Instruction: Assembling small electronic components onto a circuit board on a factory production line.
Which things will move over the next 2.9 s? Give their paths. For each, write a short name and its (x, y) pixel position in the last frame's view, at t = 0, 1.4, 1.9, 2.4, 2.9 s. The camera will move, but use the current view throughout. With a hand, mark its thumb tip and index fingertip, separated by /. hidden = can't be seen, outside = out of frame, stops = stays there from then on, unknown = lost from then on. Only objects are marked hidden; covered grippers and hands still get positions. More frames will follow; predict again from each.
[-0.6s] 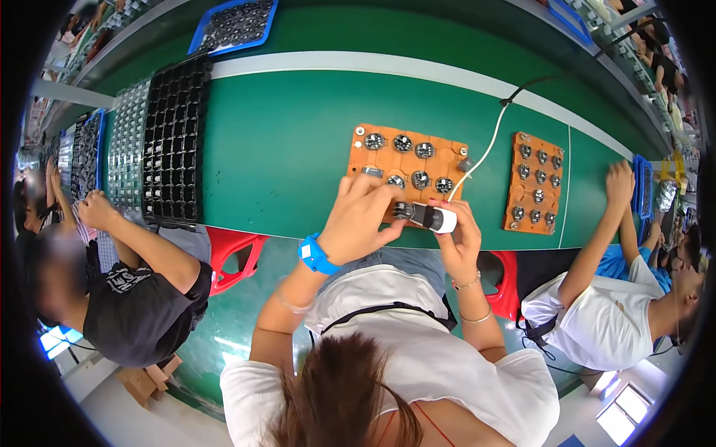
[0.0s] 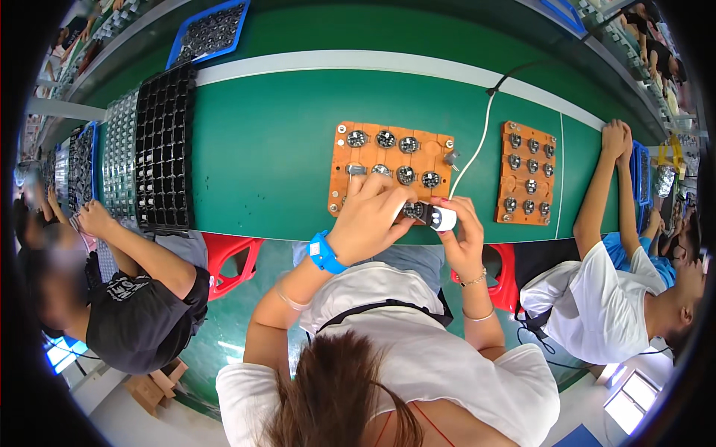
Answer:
orange fixture board with round components: (392, 171) (392, 171) (392, 174) (404, 62) (399, 11)
orange fixture board with round components: (526, 174) (526, 174) (526, 174) (506, 165) (422, 166)
white and black corded tester: (436, 217) (466, 218) (561, 193) (555, 168) (464, 134)
small round circuit component: (411, 210) (440, 210) hidden hidden hidden
left hand: (410, 222)/(413, 201) (434, 222)/(442, 198) (385, 226)/(367, 178) (395, 105)/(371, 48) (391, 88)/(386, 62)
right hand: (435, 226)/(439, 201) (469, 227)/(478, 202) (559, 201)/(571, 199) (554, 178)/(564, 171) (472, 142)/(477, 126)

